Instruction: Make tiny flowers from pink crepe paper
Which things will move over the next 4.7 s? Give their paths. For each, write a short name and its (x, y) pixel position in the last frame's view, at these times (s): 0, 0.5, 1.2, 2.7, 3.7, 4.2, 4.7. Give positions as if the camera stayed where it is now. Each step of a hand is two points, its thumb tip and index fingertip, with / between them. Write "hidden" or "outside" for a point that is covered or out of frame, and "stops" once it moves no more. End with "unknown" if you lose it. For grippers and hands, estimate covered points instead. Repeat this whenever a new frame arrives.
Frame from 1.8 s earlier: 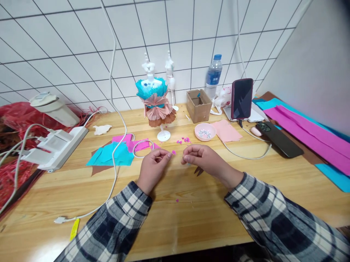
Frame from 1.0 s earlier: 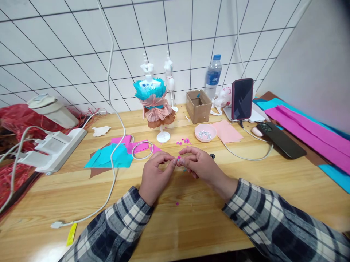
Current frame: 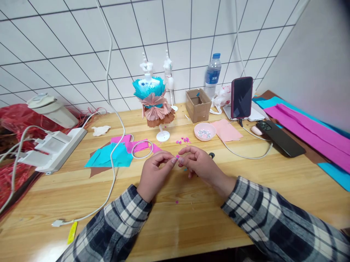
right hand: (178, 159)/(179, 155) (179, 161)/(178, 159) (180, 160)/(180, 159) (179, 161)/(178, 159) (180, 162)/(179, 162) (186, 157)/(180, 157) (179, 163)/(179, 161)

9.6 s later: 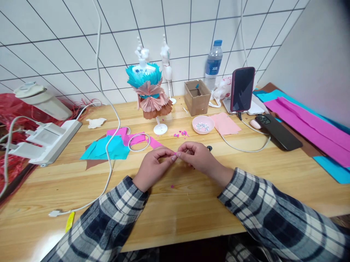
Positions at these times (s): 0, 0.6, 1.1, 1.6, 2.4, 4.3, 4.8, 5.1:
tiny pink paper flower: (176, 154) (176, 152) (176, 155) (176, 153) (175, 153) (170, 150) (170, 151) (171, 147)
black thread snips: (209, 148) (209, 148) (209, 148) (209, 148) (209, 148) (209, 148) (196, 162) (187, 150)
left hand: (177, 157)/(177, 158) (176, 155)/(174, 157) (175, 156)/(175, 159) (174, 156)/(175, 157) (175, 155)/(174, 158) (170, 152)/(168, 154) (171, 151)/(169, 153) (172, 148)/(170, 150)
right hand: (177, 155)/(179, 156) (178, 149)/(180, 149) (178, 153)/(178, 155) (180, 155)/(176, 148) (179, 152)/(178, 152) (213, 193)/(224, 205) (201, 159)/(196, 158) (193, 153)/(195, 154)

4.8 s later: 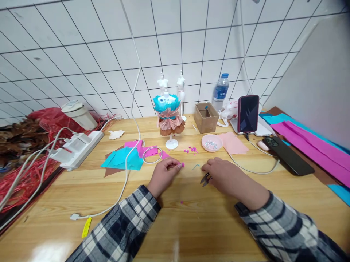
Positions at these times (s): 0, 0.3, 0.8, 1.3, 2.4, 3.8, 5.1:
tiny pink paper flower: (182, 165) (183, 162) (182, 161) (185, 163) (186, 164) (187, 163) (176, 158)
black thread snips: (207, 178) (198, 167) (191, 162) (190, 165) (190, 166) (190, 166) (186, 186)
left hand: (184, 166)/(181, 168) (184, 163)/(183, 165) (183, 164)/(182, 164) (187, 165)/(185, 167) (188, 165)/(186, 166) (189, 166)/(186, 166) (175, 159)/(175, 159)
right hand: (211, 176)/(206, 175) (203, 169)/(206, 171) (193, 165)/(191, 166) (193, 165)/(191, 173) (192, 165)/(192, 174) (192, 165)/(192, 175) (185, 190)/(187, 187)

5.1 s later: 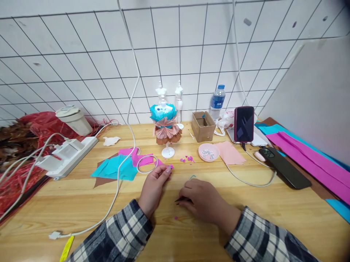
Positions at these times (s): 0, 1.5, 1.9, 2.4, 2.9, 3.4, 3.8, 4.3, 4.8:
tiny pink paper flower: (172, 167) (182, 166) stops
black thread snips: (182, 199) (186, 192) (186, 192) (186, 192) (186, 192) (186, 192) (186, 192) (186, 192) (198, 195)
small pink crepe paper strip: (161, 163) (161, 163) (161, 163) (161, 163) (161, 163) (161, 163) (161, 163) (165, 170) (174, 177)
left hand: (171, 169)/(171, 170) (174, 168)/(174, 170) (170, 169)/(172, 171) (169, 168)/(171, 171) (169, 168)/(171, 171) (170, 168)/(172, 171) (169, 168)/(171, 172) (163, 170)/(165, 167) (173, 184)/(178, 179)
right hand: (181, 205)/(183, 201) (192, 163)/(194, 165) (188, 156)/(189, 159) (187, 154)/(189, 157) (191, 163)/(193, 165) (208, 124)/(209, 125) (201, 118)/(204, 117) (202, 178)/(197, 174) (208, 195)/(202, 195)

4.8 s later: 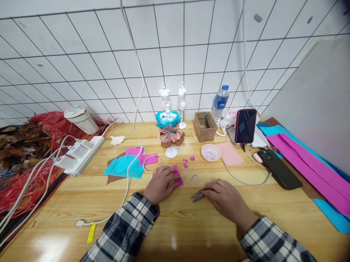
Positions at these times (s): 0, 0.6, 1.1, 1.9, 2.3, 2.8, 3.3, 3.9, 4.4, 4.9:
black thread snips: (200, 195) (210, 181) stops
thin white tape roll: (153, 163) (153, 163) (153, 163) (153, 163) (153, 163) (155, 157) (161, 164) (172, 177) stops
left hand: (177, 183)/(181, 178) (177, 181)/(181, 175) (178, 181)/(181, 174) (178, 181)/(181, 174) (170, 174)/(172, 171) (155, 165)/(155, 165) unknown
right hand: (208, 194)/(202, 193) (180, 214)/(180, 215) (197, 222)/(192, 222) (213, 149)/(211, 151) (211, 120)/(212, 116) (213, 166)/(208, 160) (210, 169)/(204, 162) (183, 188)/(180, 181) (186, 187)/(183, 184) (185, 186)/(183, 187)

